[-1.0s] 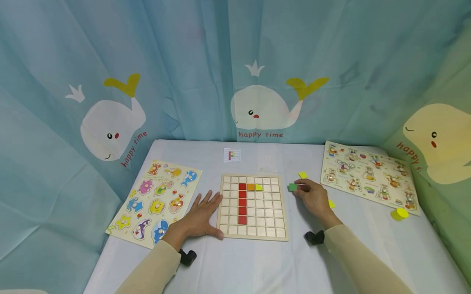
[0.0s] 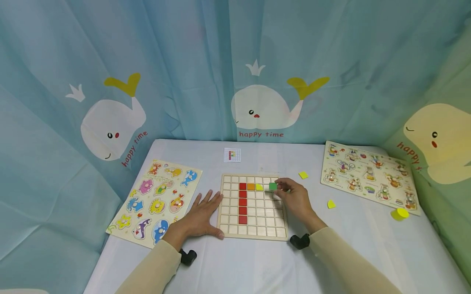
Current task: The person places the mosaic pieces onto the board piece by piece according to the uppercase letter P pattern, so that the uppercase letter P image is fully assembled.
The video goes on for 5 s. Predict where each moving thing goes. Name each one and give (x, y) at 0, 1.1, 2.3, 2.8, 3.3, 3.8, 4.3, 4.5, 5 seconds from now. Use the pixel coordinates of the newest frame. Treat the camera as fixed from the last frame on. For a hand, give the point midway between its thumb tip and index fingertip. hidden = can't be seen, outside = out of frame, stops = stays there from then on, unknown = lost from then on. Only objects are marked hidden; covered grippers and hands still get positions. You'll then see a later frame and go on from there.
green square tile: (272, 187) (253, 201) stops
right hand: (284, 187) (264, 202) (262, 204) (263, 201) (270, 194) (298, 190) (336, 196) (340, 203) (339, 205)

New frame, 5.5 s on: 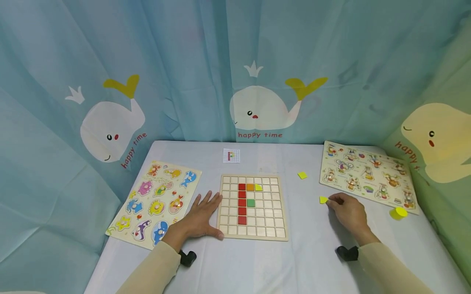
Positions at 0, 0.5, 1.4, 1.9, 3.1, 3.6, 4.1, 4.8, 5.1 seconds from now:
yellow quarter-circle tile: (324, 200) (323, 199) (319, 196) (306, 193) (264, 198) (260, 202) stops
right hand: (339, 201) (333, 201) (328, 198) (316, 194) (272, 201) (269, 204) (268, 204) (269, 200) (274, 193)

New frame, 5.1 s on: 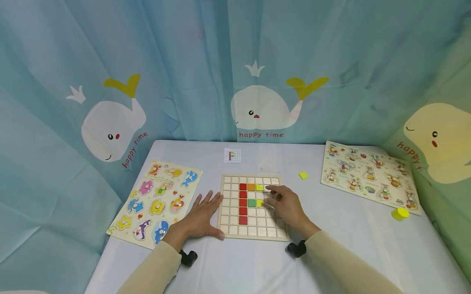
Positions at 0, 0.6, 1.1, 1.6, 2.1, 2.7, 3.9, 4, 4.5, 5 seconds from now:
yellow square tile: (303, 176) (303, 176) (298, 175) (296, 176) (298, 173) (299, 173) (276, 179) (273, 181) (261, 191) (260, 194)
right hand: (275, 194) (313, 175) (309, 176) (309, 177) (310, 176) (311, 175) (287, 179) (284, 181) (273, 192) (271, 195)

